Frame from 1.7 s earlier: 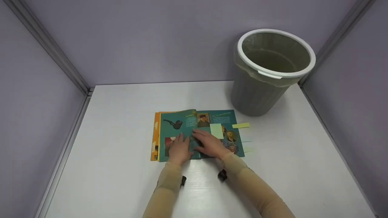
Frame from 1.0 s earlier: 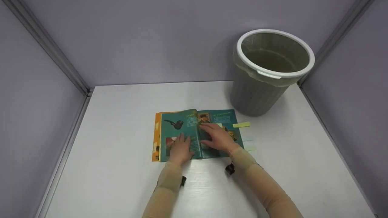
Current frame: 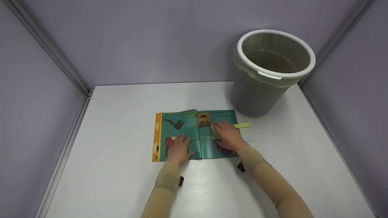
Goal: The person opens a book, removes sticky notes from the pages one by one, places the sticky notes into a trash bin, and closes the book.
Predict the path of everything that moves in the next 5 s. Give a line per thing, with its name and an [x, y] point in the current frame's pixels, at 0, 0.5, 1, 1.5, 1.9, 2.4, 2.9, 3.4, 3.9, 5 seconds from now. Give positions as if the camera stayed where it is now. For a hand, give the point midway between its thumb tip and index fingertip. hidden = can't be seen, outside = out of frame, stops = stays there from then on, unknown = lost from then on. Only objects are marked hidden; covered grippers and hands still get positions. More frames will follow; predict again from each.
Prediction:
light green square sticky note: [215, 132] [215, 132] hidden hidden hidden [221, 126] [232, 126] [239, 122] [250, 109] [285, 58]
right hand: [215, 131] [215, 129] [215, 128] [212, 123] [215, 122] [227, 122] [238, 123] [245, 119] [256, 106] [295, 58]

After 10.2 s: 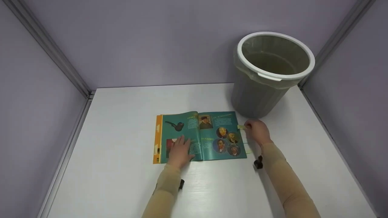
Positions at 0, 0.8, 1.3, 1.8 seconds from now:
yellow sticky note strip: [242, 127] [241, 120] [243, 113] [254, 91]
right hand: [246, 126] [244, 119] [246, 112] [259, 90]

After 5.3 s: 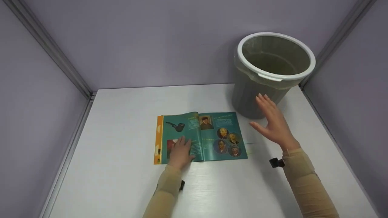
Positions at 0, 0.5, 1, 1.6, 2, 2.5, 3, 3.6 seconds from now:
right hand: [253, 110] [245, 123] [243, 132] [243, 140] [243, 143] [243, 143] [241, 142] [239, 134]

